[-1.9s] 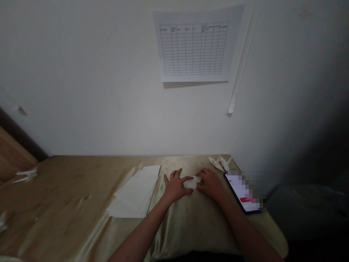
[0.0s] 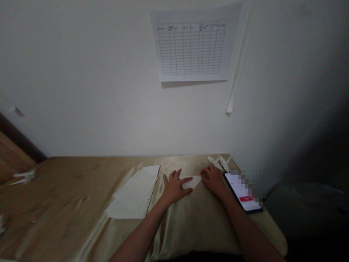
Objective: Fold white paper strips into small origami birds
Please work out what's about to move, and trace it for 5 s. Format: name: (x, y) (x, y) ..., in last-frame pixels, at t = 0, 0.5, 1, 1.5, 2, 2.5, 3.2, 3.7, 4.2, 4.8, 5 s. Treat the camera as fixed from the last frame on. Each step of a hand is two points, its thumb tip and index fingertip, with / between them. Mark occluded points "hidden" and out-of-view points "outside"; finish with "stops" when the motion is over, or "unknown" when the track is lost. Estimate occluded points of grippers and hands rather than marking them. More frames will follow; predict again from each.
right hand: (202, 175)/(201, 174) (198, 183)/(196, 176) (193, 190)/(193, 175) (199, 181)/(196, 174) (203, 176)/(200, 171) (206, 174)/(201, 171) (204, 175)/(200, 171) (205, 176)/(200, 168) (206, 175)/(200, 167) (203, 174)/(198, 172) (200, 178)/(196, 174)

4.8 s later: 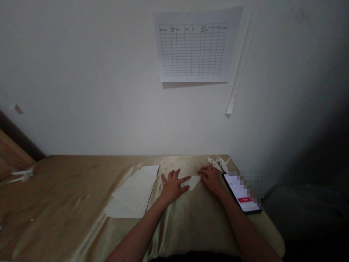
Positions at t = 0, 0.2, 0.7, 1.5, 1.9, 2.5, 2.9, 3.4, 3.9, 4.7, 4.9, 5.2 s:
right hand: (202, 175)/(198, 173) (199, 178)/(195, 175) (197, 179)/(194, 178) (193, 177)/(194, 177) (193, 177)/(193, 177) (192, 178)/(192, 178) (194, 177)/(194, 175) (197, 178)/(194, 170) (200, 182)/(191, 173) (195, 184)/(191, 179) (195, 182)/(192, 177) (196, 180)/(193, 176)

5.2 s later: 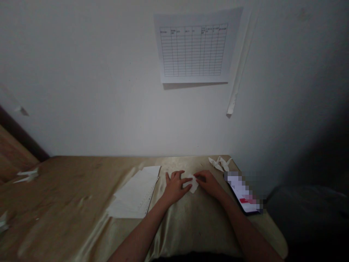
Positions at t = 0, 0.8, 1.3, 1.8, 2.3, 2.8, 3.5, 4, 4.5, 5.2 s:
left hand: (190, 186)/(193, 180) (191, 187)/(192, 177) (191, 188)/(192, 178) (191, 188)/(191, 178) (192, 188)/(189, 179) (192, 188)/(190, 179) (190, 191)/(189, 180) (192, 192)/(188, 180) (188, 186)/(189, 177) (186, 188)/(185, 182)

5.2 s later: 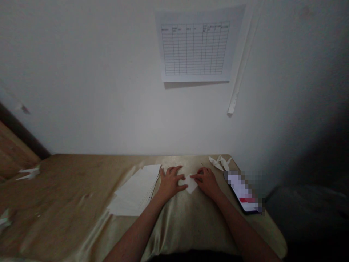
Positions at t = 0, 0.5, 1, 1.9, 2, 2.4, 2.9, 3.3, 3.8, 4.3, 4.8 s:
left hand: (186, 187)/(185, 181) (183, 184)/(181, 184) (187, 185)/(189, 175) (187, 184)/(188, 175) (188, 185)/(188, 175) (189, 189)/(188, 176) (191, 193)/(189, 182) (188, 188)/(189, 182) (188, 188)/(189, 182) (187, 188)/(189, 182) (189, 191)/(189, 184)
right hand: (196, 179)/(191, 176) (196, 179)/(191, 177) (196, 177)/(190, 174) (198, 181)/(200, 182) (198, 181)/(200, 182) (199, 181)/(198, 177) (202, 179)/(197, 179) (202, 180)/(197, 179) (200, 180)/(195, 179) stops

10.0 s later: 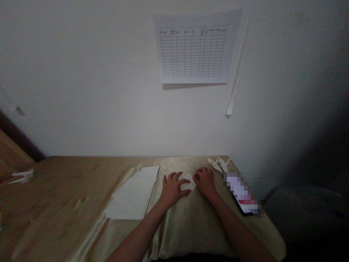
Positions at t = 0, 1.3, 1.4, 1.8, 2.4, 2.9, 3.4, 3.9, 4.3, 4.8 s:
right hand: (194, 177)/(194, 177) (191, 188)/(193, 179) (191, 189)/(194, 179) (190, 190)/(194, 179) (194, 182)/(194, 178) (195, 176)/(195, 177) (195, 177)/(196, 176) (194, 181)/(195, 177) (191, 188)/(194, 178) (190, 188)/(194, 178)

